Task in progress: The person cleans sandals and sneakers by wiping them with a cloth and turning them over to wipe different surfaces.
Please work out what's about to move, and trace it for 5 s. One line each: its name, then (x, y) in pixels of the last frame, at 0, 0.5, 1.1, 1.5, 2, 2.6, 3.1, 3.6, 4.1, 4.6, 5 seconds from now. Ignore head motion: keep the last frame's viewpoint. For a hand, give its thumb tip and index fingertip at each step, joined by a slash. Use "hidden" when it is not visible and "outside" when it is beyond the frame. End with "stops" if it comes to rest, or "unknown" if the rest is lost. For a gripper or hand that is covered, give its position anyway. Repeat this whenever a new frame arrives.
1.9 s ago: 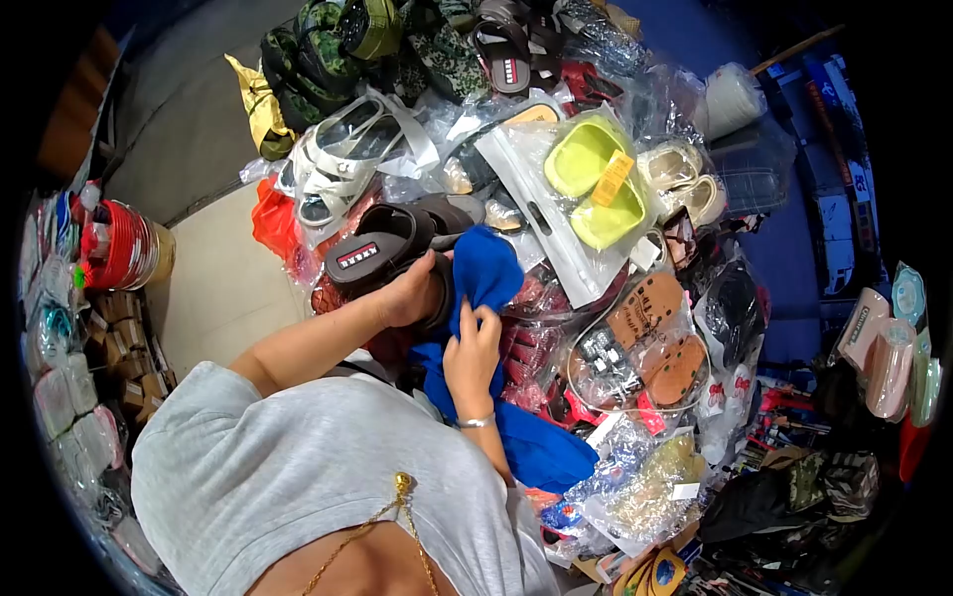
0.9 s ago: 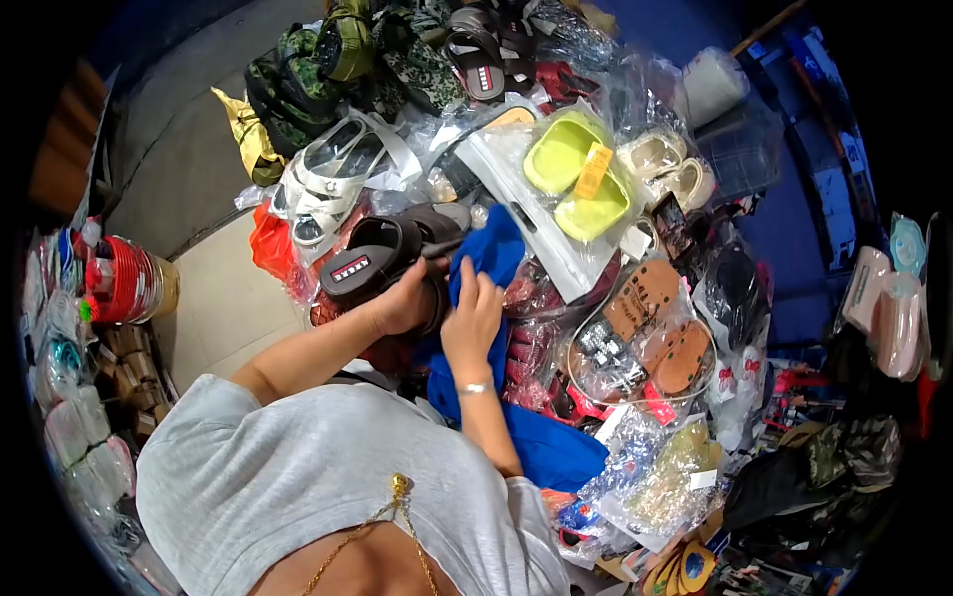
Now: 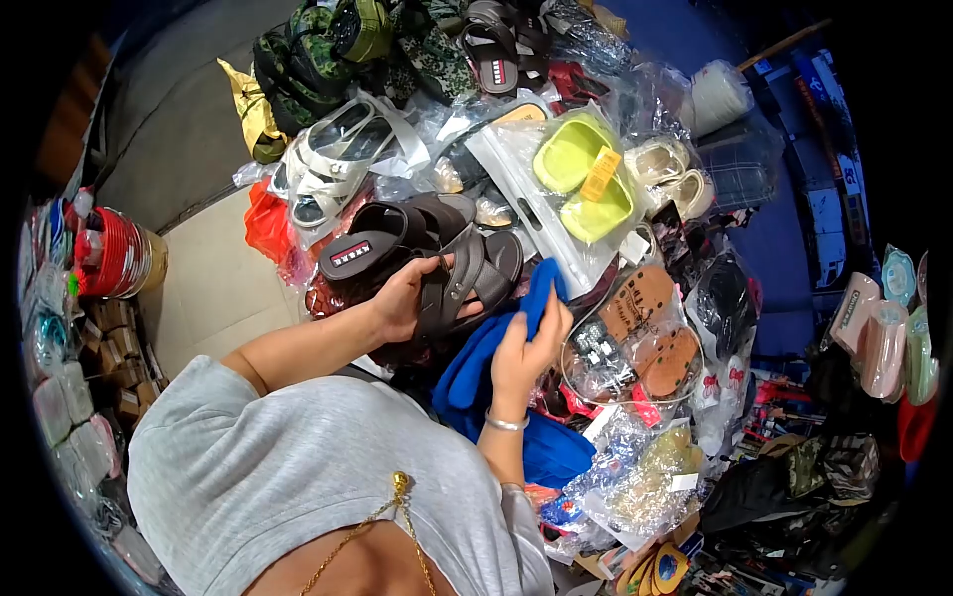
blue cloth: (482, 380) (467, 379) (471, 379) (486, 404) (487, 405) (473, 384) (473, 378) (492, 400) (497, 407) (494, 407) (491, 390)
dark brown strapped sandal: (459, 291) (448, 286) (442, 287) (444, 283) (444, 282) (466, 267) (469, 264) (477, 268) (486, 264) (482, 259) (443, 287)
left hand: (434, 257)/(462, 257) (429, 247)/(443, 250) (424, 241)/(443, 247) (423, 245)/(437, 250) (426, 249)/(441, 254) (420, 249)/(440, 257) (418, 249)/(434, 261) (429, 268)/(456, 278) (433, 270)/(462, 274) (430, 262)/(457, 266) (417, 246)/(440, 255)
right hand: (512, 317)/(537, 281) (489, 324)/(511, 294) (490, 306)/(508, 269) (416, 363)/(418, 323) (408, 359)/(412, 318) (411, 371)/(402, 334) (413, 369)/(404, 336) (424, 340)/(432, 296) (439, 322)/(452, 286) (435, 327)/(445, 293) (509, 396)/(507, 376)

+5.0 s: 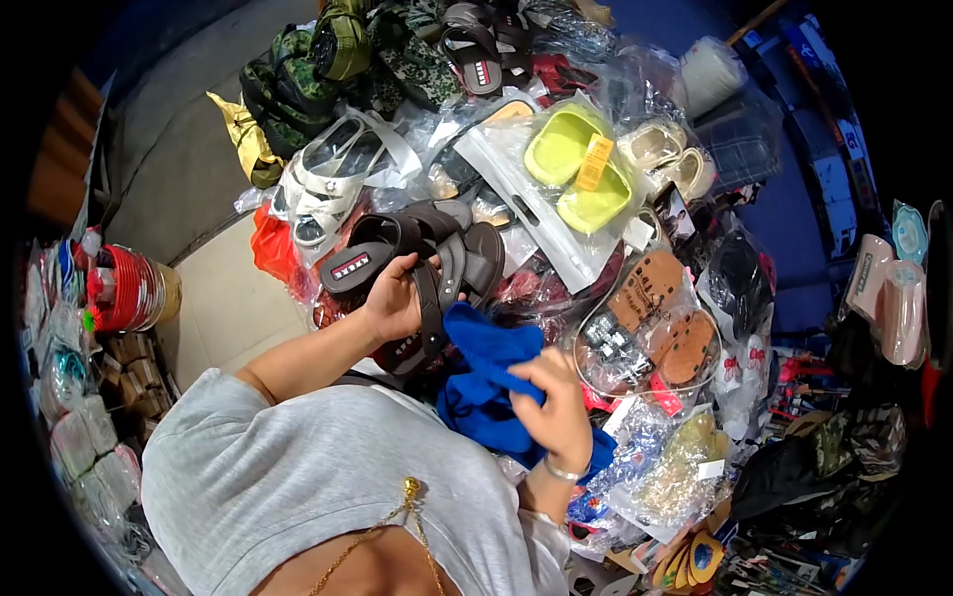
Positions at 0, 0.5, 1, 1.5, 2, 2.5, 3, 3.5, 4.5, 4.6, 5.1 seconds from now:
blue cloth: (496, 390) (512, 407) (481, 383) (472, 392) (509, 422) (509, 418) (502, 419) (510, 427) (524, 433) (530, 436) (503, 419)
dark brown strapped sandal: (444, 292) (446, 306) (445, 294) (446, 301) (451, 296) (467, 266) (466, 266) (470, 264) (419, 275) (422, 280) (440, 220)
left hand: (415, 254)/(437, 261) (436, 269)/(453, 270) (431, 264)/(447, 265) (434, 273)/(458, 271) (448, 328)/(457, 282) (437, 295)/(459, 260) (439, 290)/(455, 260) (467, 315)/(465, 271) (395, 286)/(439, 286) (399, 292)/(442, 291) (404, 239)/(453, 234)
right hand: (515, 396)/(512, 375) (476, 295)/(498, 275) (502, 296)/(515, 271) (487, 329)/(500, 304) (463, 365)/(475, 336) (463, 338)/(474, 306) (456, 351)/(463, 328) (454, 357)/(466, 337) (504, 322)/(507, 306) (497, 312)/(497, 294) (486, 318)/(465, 298)

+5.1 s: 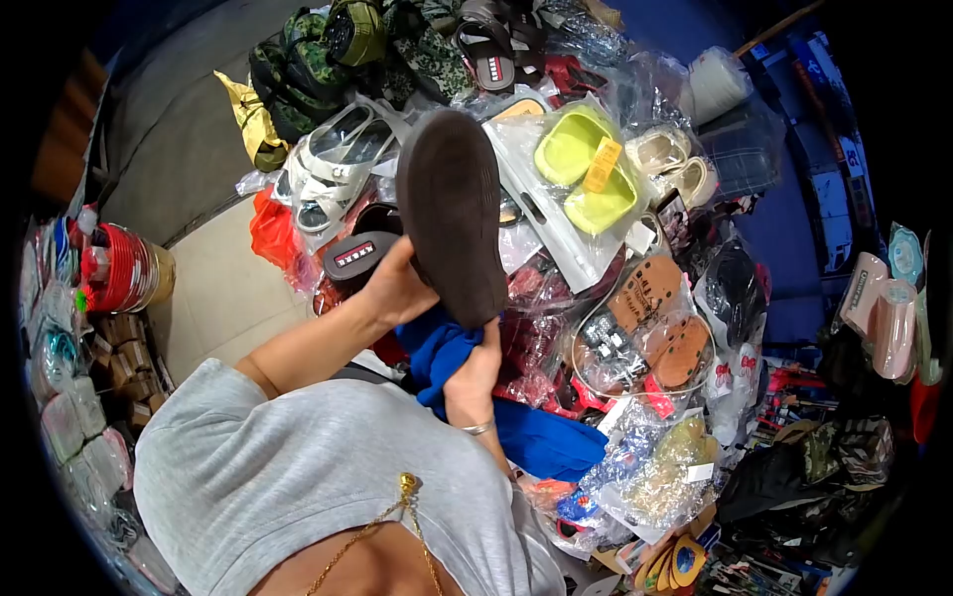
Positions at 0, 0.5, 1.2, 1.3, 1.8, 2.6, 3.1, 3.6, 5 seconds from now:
blue cloth: (503, 414) (450, 386) (470, 387) (471, 387) (492, 374) (490, 392) (495, 392) (556, 382) (497, 370)
dark brown strapped sandal: (451, 213) (427, 275) (466, 319) (466, 318) (473, 303) (458, 301) (453, 303) (458, 281) (454, 286)
left hand: (416, 230)/(464, 227) (407, 295)/(433, 265) (429, 322)/(434, 317) (429, 320)/(437, 313) (432, 306)/(447, 291) (446, 345)/(453, 333) (448, 343)/(449, 330) (459, 333)/(457, 313) (444, 341)/(455, 315)
right hand: (491, 313)/(470, 292) (485, 307)/(474, 287) (554, 327)/(538, 293) (547, 329)/(539, 298) (579, 321)/(576, 294) (525, 291)/(529, 284) (522, 296)/(526, 288) (640, 355)/(651, 348) (520, 244)/(522, 238)

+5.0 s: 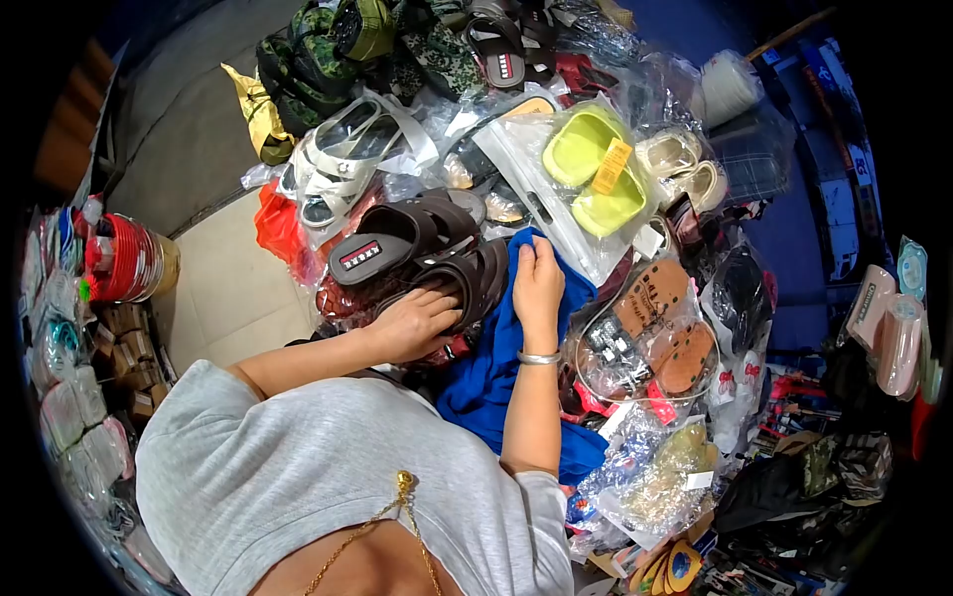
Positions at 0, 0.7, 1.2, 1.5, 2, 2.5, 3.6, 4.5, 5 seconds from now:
blue cloth: (499, 372) (516, 348) (479, 374) (479, 378) (478, 383) (471, 377) stops
dark brown strapped sandal: (459, 286) (495, 252) (478, 279) stops
left hand: (446, 341)/(459, 315) (460, 336)/(475, 311) (416, 300)/(415, 267) (432, 374)/(462, 332) (475, 309)/(470, 309) (431, 338)/(457, 312) (434, 339)/(467, 307) (444, 334)/(462, 319) (444, 340)/(465, 320)
right hand: (527, 245)/(529, 239) (584, 345)/(578, 322) (423, 345)/(434, 317) (522, 288)/(550, 265) (513, 259)/(525, 246) (508, 256)/(516, 251) (504, 261)/(522, 252) stops

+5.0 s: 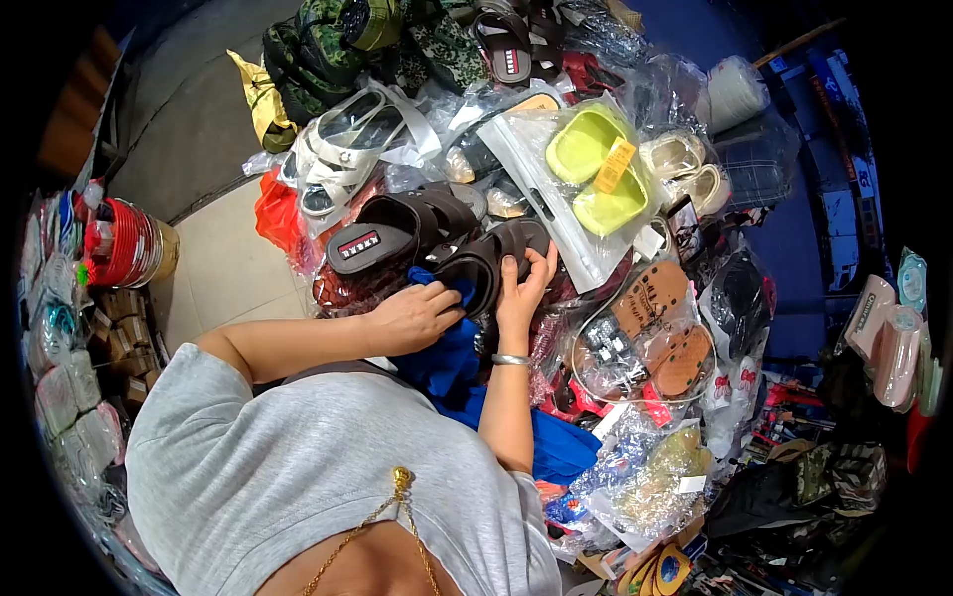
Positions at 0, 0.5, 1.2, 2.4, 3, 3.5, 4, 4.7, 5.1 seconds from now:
blue cloth: (462, 372) (462, 369) (460, 372) (495, 363) (502, 367) (502, 366) (510, 353) (484, 387) (489, 372)
dark brown strapped sandal: (478, 267) (478, 263) (475, 266) (458, 287) (465, 286) (418, 318) stops
dark brown strapped sandal: (405, 226) (405, 226) (405, 226) (405, 226) (405, 226) (417, 223) (420, 225) (461, 275) (457, 274)
left hand: (440, 334)/(462, 314) (443, 325)/(465, 317) (432, 325)/(454, 319) (433, 289)/(469, 261) (436, 285)/(469, 256) (398, 262)/(408, 221) (375, 221)/(383, 190) (414, 286)/(440, 239) (403, 283)/(429, 239)
right hand: (507, 255)/(524, 251) (506, 258)/(524, 251) (507, 259)/(522, 252) (522, 281)/(538, 263) (544, 298)/(556, 282) (552, 323)/(563, 295) (561, 312)/(583, 288) (510, 281)/(526, 256) (505, 287)/(523, 259)

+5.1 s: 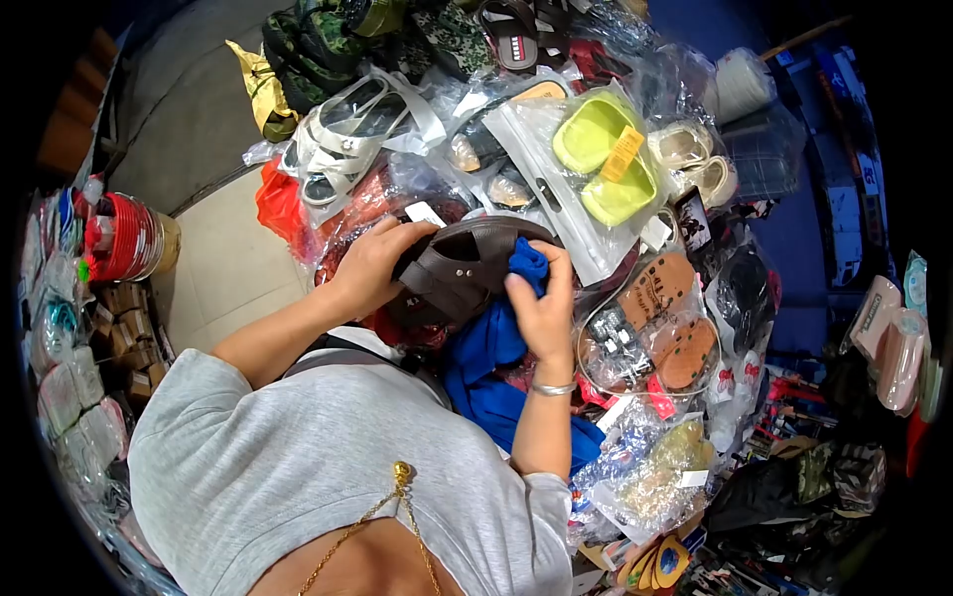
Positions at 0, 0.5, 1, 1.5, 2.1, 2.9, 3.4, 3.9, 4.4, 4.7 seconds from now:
blue cloth: (494, 365) (497, 359) (484, 365) (481, 361) (491, 362) (483, 365) (503, 392) (458, 367) (455, 361) (473, 353)
dark brown strapped sandal: (462, 264) (462, 261) (458, 257) (456, 260) (458, 258) (450, 257) (456, 214) (461, 212) (467, 213) (449, 207)
left hand: (407, 274)/(433, 229) (403, 267)/(424, 224) (401, 266)/(424, 223) (402, 263)/(427, 224) (399, 261)/(428, 218) (386, 267)/(416, 227) (414, 270)/(416, 224) (408, 298)/(423, 224) (413, 304)/(430, 228) (397, 278)/(411, 212)
right hand: (511, 278)/(531, 250) (566, 276)/(567, 254) (509, 289)/(509, 254) (515, 276)/(512, 246) (530, 294)/(539, 260) (518, 279)/(521, 247) (433, 290)/(435, 275) (404, 259)/(426, 221) (415, 248)/(430, 215) (361, 346)/(405, 262)

